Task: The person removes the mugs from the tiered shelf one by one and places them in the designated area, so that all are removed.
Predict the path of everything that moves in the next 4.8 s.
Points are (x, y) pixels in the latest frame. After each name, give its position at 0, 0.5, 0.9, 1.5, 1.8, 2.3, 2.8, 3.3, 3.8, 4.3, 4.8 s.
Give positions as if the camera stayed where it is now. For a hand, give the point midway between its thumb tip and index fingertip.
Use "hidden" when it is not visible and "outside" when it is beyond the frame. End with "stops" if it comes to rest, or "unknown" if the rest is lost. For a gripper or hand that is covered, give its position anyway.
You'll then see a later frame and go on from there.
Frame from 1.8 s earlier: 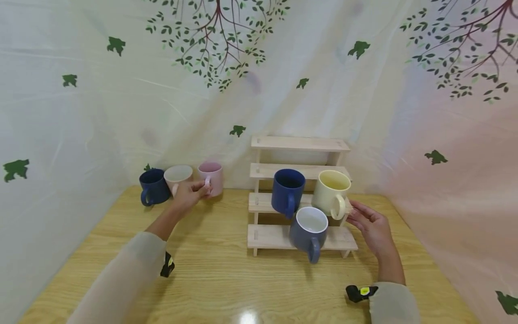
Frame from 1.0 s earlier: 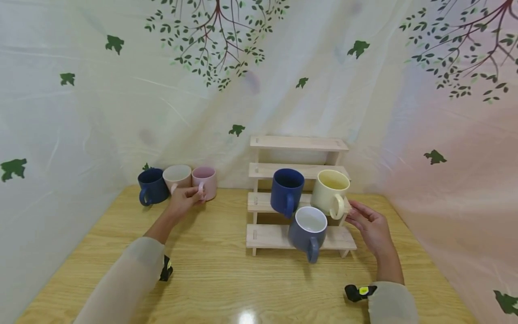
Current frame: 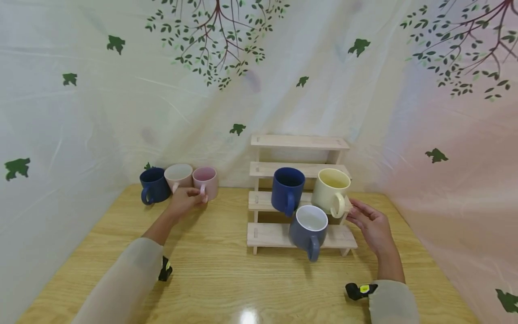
dark blue mug: (288, 189) (288, 189) (288, 189) (288, 189) (288, 189) (288, 189) (288, 189) (288, 188) (288, 188) (286, 190) (272, 186)
left hand: (205, 195) (203, 187) (216, 186) (247, 195) (261, 202) (283, 210) (296, 209) (297, 205) (295, 205) (288, 205) (273, 201)

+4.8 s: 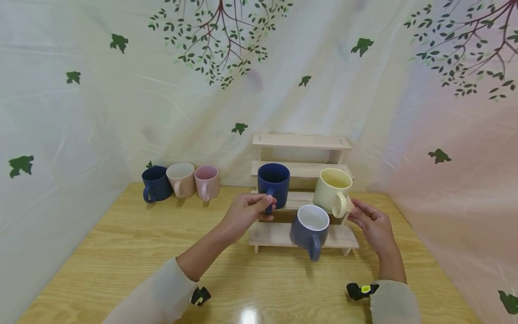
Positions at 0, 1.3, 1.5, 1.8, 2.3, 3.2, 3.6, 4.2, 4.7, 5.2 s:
dark blue mug: (274, 185) (208, 180) (195, 184) (182, 186) (166, 191) (153, 208) (147, 212) (140, 211) stops
left hand: (275, 201) (207, 197) (193, 200) (179, 204) (159, 207) (141, 222) (135, 225) (127, 225) stops

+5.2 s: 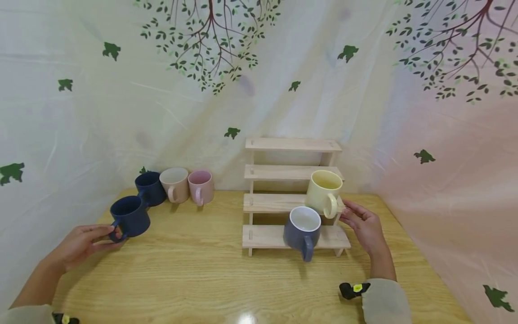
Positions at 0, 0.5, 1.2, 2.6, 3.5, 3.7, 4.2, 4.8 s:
left hand: (117, 230) (101, 207) (135, 196) (225, 206) (280, 212) (288, 211) (302, 209) (317, 203)

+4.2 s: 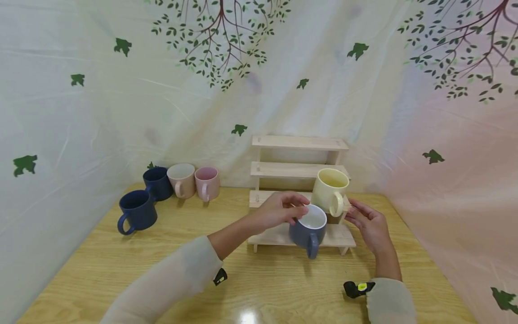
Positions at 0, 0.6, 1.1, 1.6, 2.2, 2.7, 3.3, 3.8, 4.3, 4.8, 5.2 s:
pale yellow mug: (330, 191) (330, 191) (330, 191) (331, 190) (331, 189) (340, 191) (341, 183) (313, 174) (283, 171) (252, 170) (227, 172)
left hand: (309, 207) (324, 201) (335, 203) (343, 206) (343, 204) (344, 204) (339, 197) (310, 191) (280, 188) (248, 187) (223, 188)

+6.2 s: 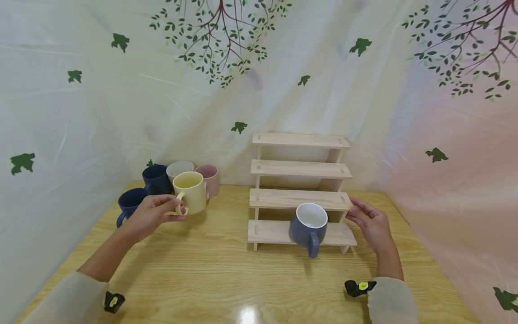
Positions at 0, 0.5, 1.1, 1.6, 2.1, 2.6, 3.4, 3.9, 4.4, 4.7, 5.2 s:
pale yellow mug: (190, 193) (179, 198) (172, 206) stops
left hand: (183, 204) (172, 208) (164, 216) (159, 220) (161, 221) (161, 221) (157, 206) (168, 196) (191, 195) (207, 198) (233, 207)

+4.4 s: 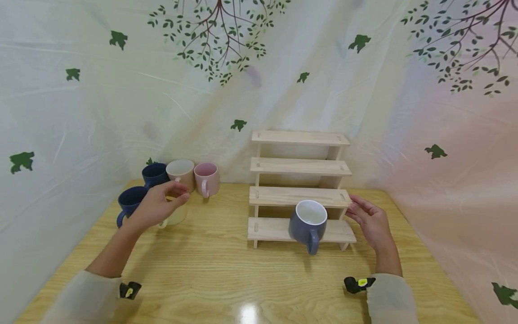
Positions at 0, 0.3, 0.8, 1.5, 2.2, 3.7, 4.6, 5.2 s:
left hand: (191, 193) (206, 196) (232, 204) (268, 221) (301, 247) (317, 249) (309, 242) (305, 242)

